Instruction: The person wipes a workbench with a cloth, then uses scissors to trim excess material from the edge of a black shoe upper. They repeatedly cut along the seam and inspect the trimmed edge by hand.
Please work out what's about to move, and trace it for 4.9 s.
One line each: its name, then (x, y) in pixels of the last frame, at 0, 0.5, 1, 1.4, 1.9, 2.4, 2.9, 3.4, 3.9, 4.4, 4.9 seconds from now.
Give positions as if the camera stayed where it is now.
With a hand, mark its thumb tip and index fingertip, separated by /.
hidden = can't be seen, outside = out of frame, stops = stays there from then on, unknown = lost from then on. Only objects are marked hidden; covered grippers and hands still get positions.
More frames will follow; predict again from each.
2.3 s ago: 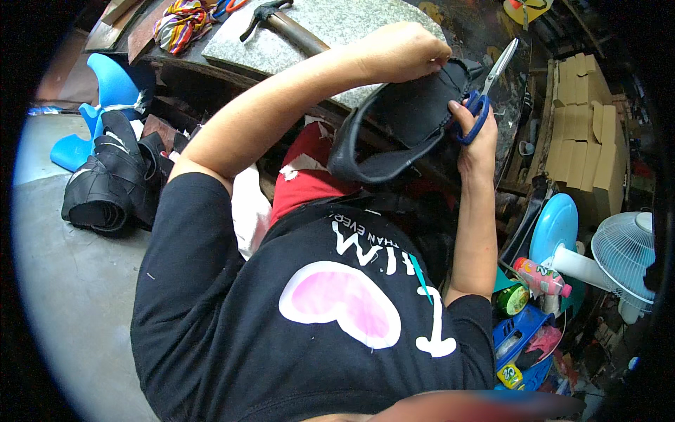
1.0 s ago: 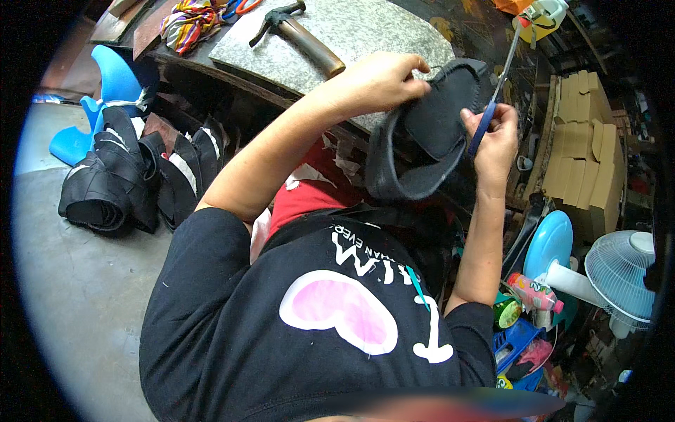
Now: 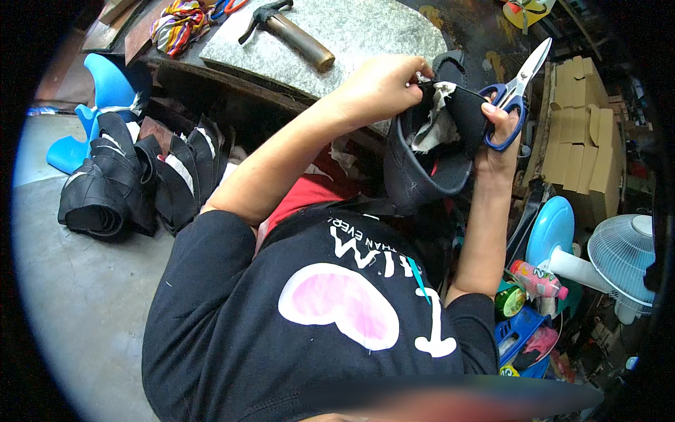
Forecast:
black shoe upper: (435, 132) (430, 143) (407, 149) (401, 148) (404, 154) (410, 157) (427, 162) (446, 120) (426, 160) (418, 161) (409, 161)
blue-handled scissors: (515, 93) (534, 120) (498, 115) (495, 114) (494, 158) (464, 187) (488, 136) (497, 133) (466, 179) (471, 187) (443, 178)
left hand: (414, 86)/(427, 74) (410, 123)/(417, 96) (449, 81)/(434, 74) (442, 94)/(435, 77) (439, 103)/(431, 90) (447, 113)/(439, 99) (445, 130)/(448, 119) (441, 151)/(446, 146) (443, 140)/(448, 130) (437, 138)/(442, 127) (436, 128)/(437, 117)
right hand: (488, 107)/(490, 95) (482, 132)/(509, 118) (465, 126)/(480, 119) (458, 128)/(482, 117) (470, 188)/(485, 175) (473, 210)/(446, 216) (444, 151)/(474, 145) (464, 134)/(479, 133) (465, 203)/(452, 196) (488, 194)/(456, 218) (444, 193)/(430, 201)

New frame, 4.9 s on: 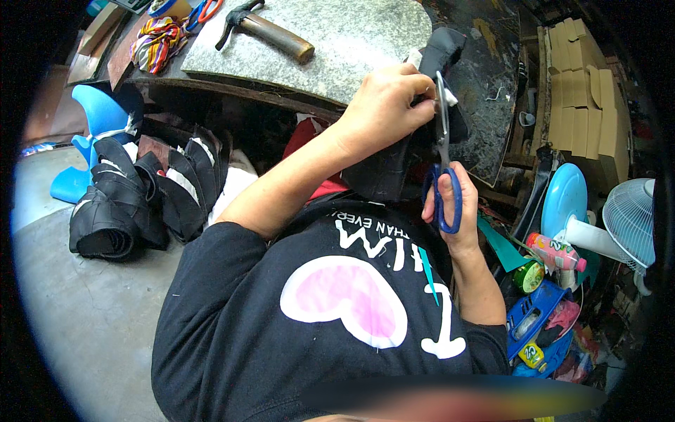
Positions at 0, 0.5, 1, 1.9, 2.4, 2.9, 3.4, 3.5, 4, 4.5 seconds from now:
black shoe upper: (406, 142) (431, 137) (433, 131) (393, 139) (405, 120) (396, 131) (387, 126) (381, 131) (379, 125) (402, 105)
blue-handled scissors: (444, 156) (524, 102) (549, 79) (467, 65) (491, 149) (510, 151) (450, 57) (450, 57) (450, 57) (472, 95)
left hand: (430, 104)/(429, 93) (435, 117)/(437, 106) (429, 119)/(432, 108) (413, 77)/(411, 67) (445, 107)/(436, 93) (416, 81)/(420, 61) (404, 72)/(394, 63) (406, 70)/(395, 63) (411, 68)/(410, 57) (387, 60)/(398, 55)
right hand: (446, 172)/(434, 181) (495, 106)/(503, 105) (518, 76)/(534, 79) (437, 82)/(451, 76) (497, 173)/(471, 168) (517, 181)/(491, 167) (450, 70)/(451, 61) (412, 74)/(415, 67) (426, 72)/(421, 63) (477, 118)/(492, 105)

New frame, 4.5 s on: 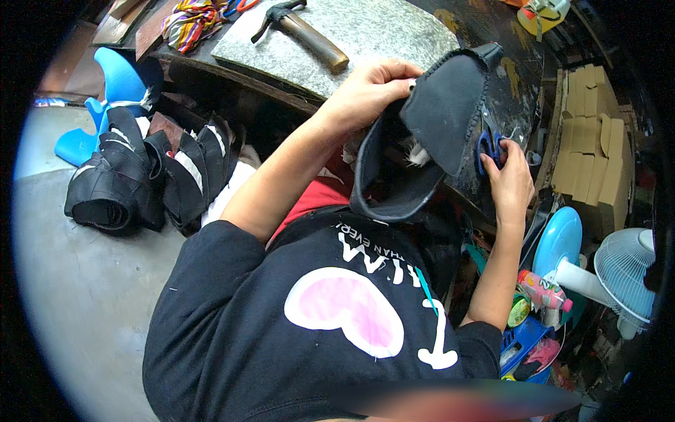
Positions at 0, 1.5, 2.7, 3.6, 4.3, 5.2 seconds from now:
black shoe upper: (424, 132) (420, 157) (420, 155) (421, 152) (423, 157) (425, 156)
blue-handled scissors: (488, 132) (462, 176) (465, 192) (456, 176) (470, 190) (484, 172)
left hand: (418, 86)/(428, 84) (424, 133)/(441, 121) (422, 132)/(440, 122) (424, 126)/(440, 118) (425, 133)/(444, 119) (427, 135)/(445, 123)
right hand: (489, 154)/(505, 143) (498, 192)/(451, 213) (500, 209)/(452, 235) (486, 194)/(442, 215) (502, 210)/(453, 231) (507, 197)/(462, 207)

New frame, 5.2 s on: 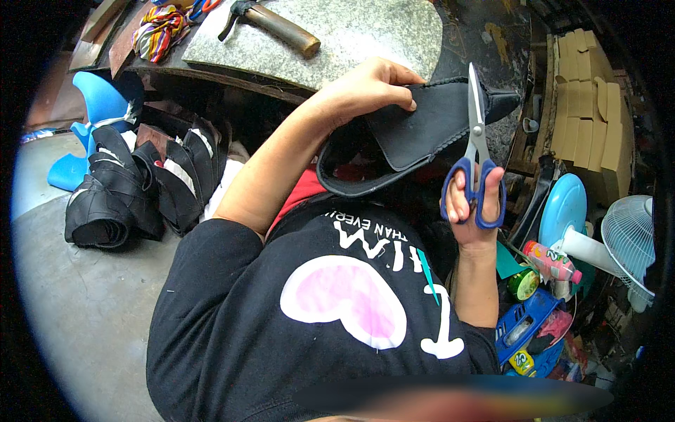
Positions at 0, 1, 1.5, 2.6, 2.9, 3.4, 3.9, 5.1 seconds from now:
black shoe upper: (413, 132) (410, 133) (411, 132) (411, 135) (415, 102) (419, 113) (460, 107) (464, 125)
blue-handled scissors: (477, 143) (457, 154) (456, 160) (468, 164) (479, 166) (483, 153) (590, 185) (448, 153)
left hand: (413, 109)/(431, 95) (410, 105)/(429, 91) (411, 103)/(429, 87) (427, 87)/(428, 93) (411, 52)/(412, 58) (413, 54)/(435, 27) (427, 74)/(419, 61) (419, 87)/(415, 82)
right hand: (505, 168)/(457, 183) (491, 171)/(444, 195) (464, 186)/(447, 199) (499, 191)/(454, 203) (497, 203)/(460, 195) (445, 181)/(466, 166) (553, 182)/(569, 183) (485, 176)/(434, 195)

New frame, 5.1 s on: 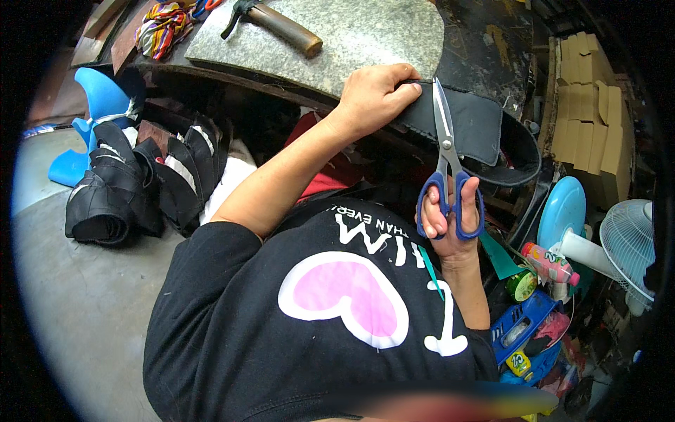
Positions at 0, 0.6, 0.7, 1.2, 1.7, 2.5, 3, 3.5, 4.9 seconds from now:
black shoe upper: (464, 127) (464, 126) (464, 126) (466, 128) (464, 124) (459, 108) (464, 122) (465, 131) (463, 129)
left hand: (420, 88)/(416, 83) (408, 80)/(412, 81) (409, 80)/(412, 81) (406, 89)/(406, 64) (408, 93)/(398, 58) (406, 94)/(395, 65) (404, 82)/(405, 72) (405, 85)/(408, 77) (405, 89)/(405, 81)
right hand: (484, 177)/(433, 195) (493, 181)/(442, 206) (495, 179)/(444, 205) (485, 172)/(442, 194) (489, 175)/(438, 201) (479, 164)/(435, 188) (493, 175)/(439, 201) (490, 177)/(439, 204) (490, 169)/(440, 202)

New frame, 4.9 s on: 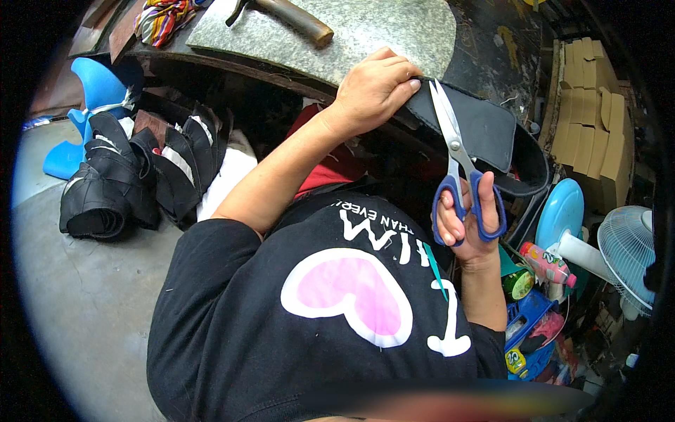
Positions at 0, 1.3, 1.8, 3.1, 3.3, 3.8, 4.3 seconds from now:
black shoe upper: (472, 129) (438, 98) (439, 98) (407, 92) (401, 93) (402, 95) (419, 104)
blue-handled scissors: (458, 156) (501, 73) (505, 81) stops
left hand: (417, 85)/(417, 77) (442, 26)/(440, 22) (422, 78)/(433, 38) (381, 112)/(403, 53) (378, 109)/(401, 54) (375, 102)/(398, 57) (382, 86)/(406, 47)
right hand: (498, 171)/(448, 201) (489, 76)/(499, 72) (485, 57)/(475, 72) (434, 95)/(433, 69) (430, 82)/(428, 73) (432, 73)/(434, 68) (478, 74)/(465, 70)

